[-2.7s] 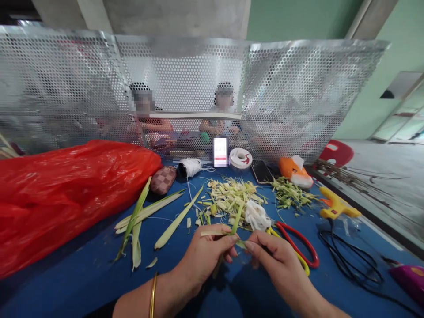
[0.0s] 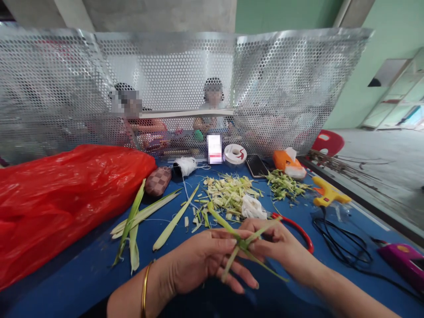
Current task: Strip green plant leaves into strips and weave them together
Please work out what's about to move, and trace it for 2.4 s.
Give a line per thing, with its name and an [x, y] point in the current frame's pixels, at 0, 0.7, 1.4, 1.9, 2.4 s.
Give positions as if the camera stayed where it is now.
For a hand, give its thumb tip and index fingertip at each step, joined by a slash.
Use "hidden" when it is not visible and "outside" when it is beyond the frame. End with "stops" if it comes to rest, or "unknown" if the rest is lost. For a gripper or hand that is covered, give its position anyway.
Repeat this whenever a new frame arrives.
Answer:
interwoven green leaf strips: [241, 244] [239, 246] [241, 264] [231, 244] [228, 238]
left hand: [239, 244]/[257, 241] [245, 247]/[252, 246] [248, 280]/[254, 294] [246, 238]/[248, 244] [241, 235]/[241, 238]
right hand: [244, 245]/[247, 252] [238, 240]/[238, 250] [239, 248]/[239, 251] [247, 273]/[232, 263] [242, 272]/[225, 260]

